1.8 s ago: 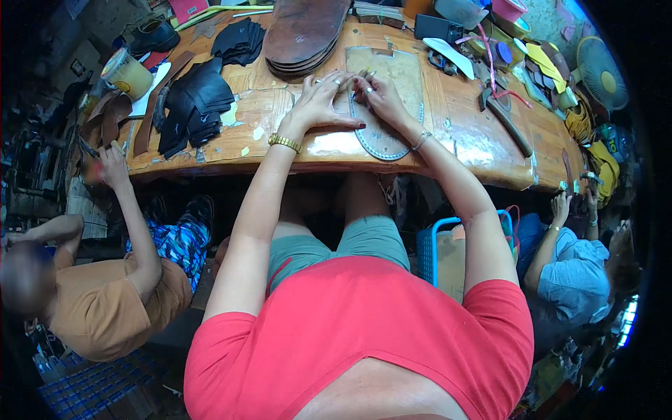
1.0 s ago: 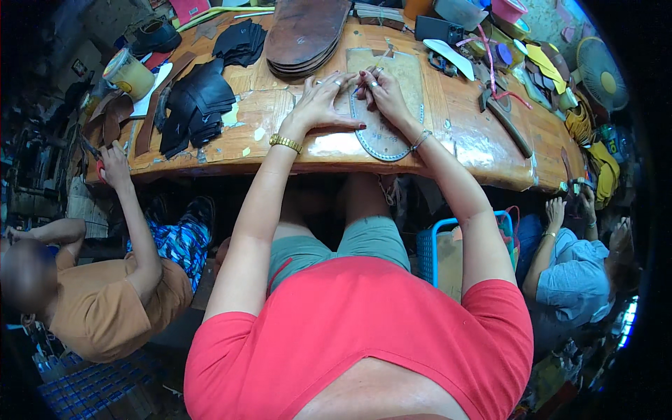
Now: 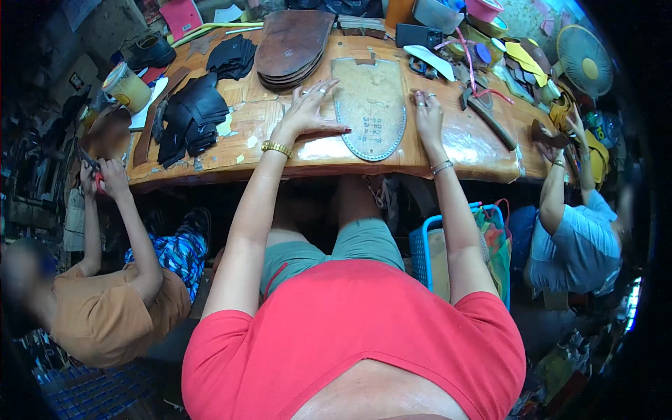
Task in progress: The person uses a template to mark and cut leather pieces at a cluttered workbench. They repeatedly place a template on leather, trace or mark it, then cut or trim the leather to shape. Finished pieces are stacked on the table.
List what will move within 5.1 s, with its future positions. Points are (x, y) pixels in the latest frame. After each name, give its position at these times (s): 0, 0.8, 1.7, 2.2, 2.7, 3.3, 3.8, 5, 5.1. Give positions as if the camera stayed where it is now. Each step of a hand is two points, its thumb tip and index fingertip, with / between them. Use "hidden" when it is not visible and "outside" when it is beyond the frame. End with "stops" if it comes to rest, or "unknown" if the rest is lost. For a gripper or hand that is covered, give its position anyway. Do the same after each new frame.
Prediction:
tan cardboard template: (371, 107) (443, 102) (439, 109) (450, 117) stops
brown leather piece: hidden (368, 108) (368, 108) (338, 119) (340, 122) (341, 121) (333, 98) (293, 45) (293, 45)
thin silver marking pen: (422, 93) hidden hidden (480, 112) (388, 98) (385, 99) (417, 95) (399, 95) (399, 96)
left hand: (345, 133)/(337, 80) (334, 84)/(318, 84) (352, 98)/(336, 82) (320, 114)/(317, 89) (320, 113)/(315, 92) (318, 112)/(312, 92) (313, 84)/(300, 59) (275, 39)/(263, 18) (258, 103)/(254, 74)
right hand: (419, 93)/(413, 89) (461, 119)/(472, 112) (464, 123)/(476, 116) (481, 108)/(476, 99) (377, 100)/(373, 101) (373, 104)/(372, 107) (402, 92)/(397, 93) (386, 97)/(380, 98) (389, 94)/(382, 93)

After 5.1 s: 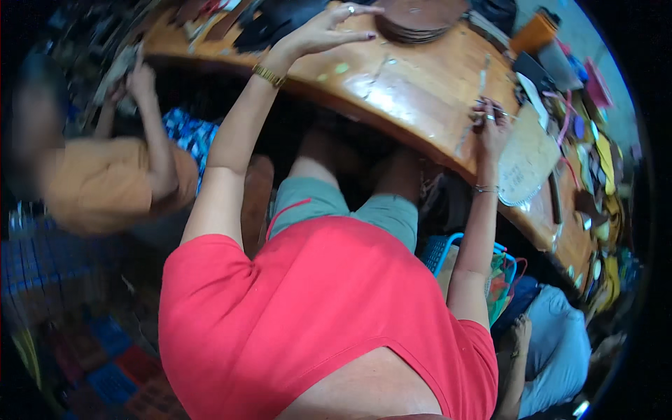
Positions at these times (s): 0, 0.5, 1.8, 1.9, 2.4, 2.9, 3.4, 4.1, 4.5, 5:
tan cardboard template: (526, 157) (526, 157) (526, 157) (526, 157) (526, 157) (526, 157) (524, 159) (502, 120) (472, 103) (469, 105)
brown leather piece: (255, 199) (243, 215) (466, 11) (531, 115) (466, 116) (467, 104) (468, 103) (452, 95) stops
thin silver marking pen: (496, 110) (491, 107) hidden hidden (509, 133) (526, 134) (543, 190) (535, 156) (507, 124) (510, 129)
left hand: (369, 36)/(377, 10) (256, 190)/(242, 168) (458, 28)/(479, 16) (469, 69)/(482, 61) (423, 107)/(448, 114) (437, 103)/(450, 92) (456, 141)/(468, 108) (438, 85)/(444, 61) (440, 87)/(444, 56) unknown
right hand: (488, 103)/(482, 98) (493, 100)/(485, 92) (503, 112)/(494, 100) (522, 123)/(512, 107) (492, 128)/(507, 118) (513, 125)/(523, 127) (532, 172)/(541, 187) (521, 137)/(533, 142) (492, 113)/(503, 115) (497, 121)/(502, 123)

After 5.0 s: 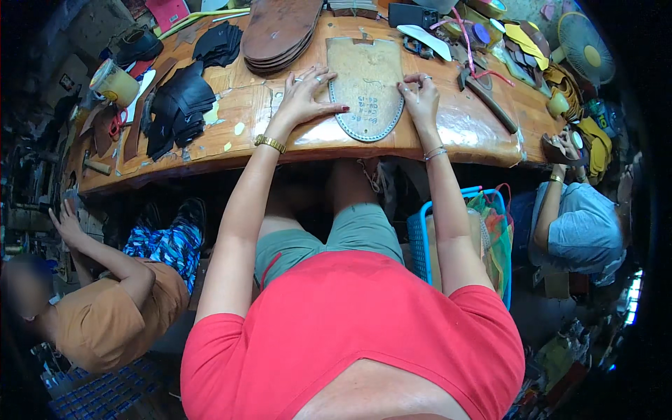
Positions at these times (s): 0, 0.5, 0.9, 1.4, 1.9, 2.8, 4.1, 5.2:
tan cardboard template: (365, 88) (367, 87) (366, 87) (365, 87) (365, 87) (348, 79) (337, 44) (364, 83)
thin silver marking pen: (418, 83) (422, 87) (419, 87) (415, 94) (416, 95) (415, 77) (400, 72) (416, 75)
right hand: (403, 83)/(408, 82) (408, 87)/(410, 81) (400, 92)/(408, 84) (392, 101)/(406, 90) (391, 103)/(405, 92) (401, 74)/(403, 66) (387, 70)/(390, 73) (389, 77)/(402, 67)

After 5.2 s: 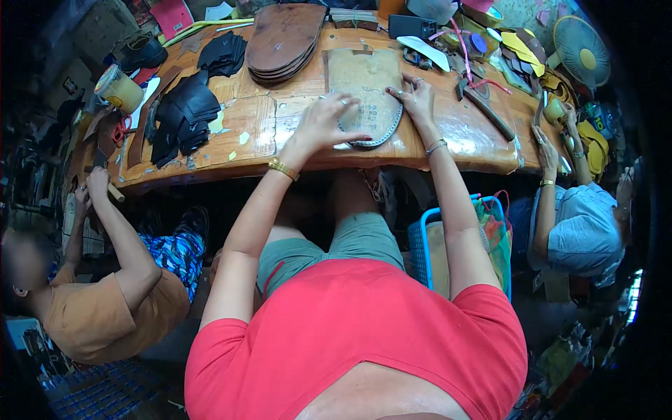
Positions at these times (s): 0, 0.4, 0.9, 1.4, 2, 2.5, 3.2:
thin silver marking pen: (414, 85) (410, 93) (412, 115) stops
left hand: (364, 141)/(355, 104) (349, 151)/(340, 97) stops
right hand: (388, 88)/(400, 78) (386, 101)/(400, 86) (384, 137)/(398, 100) (383, 145)/(398, 99) stops

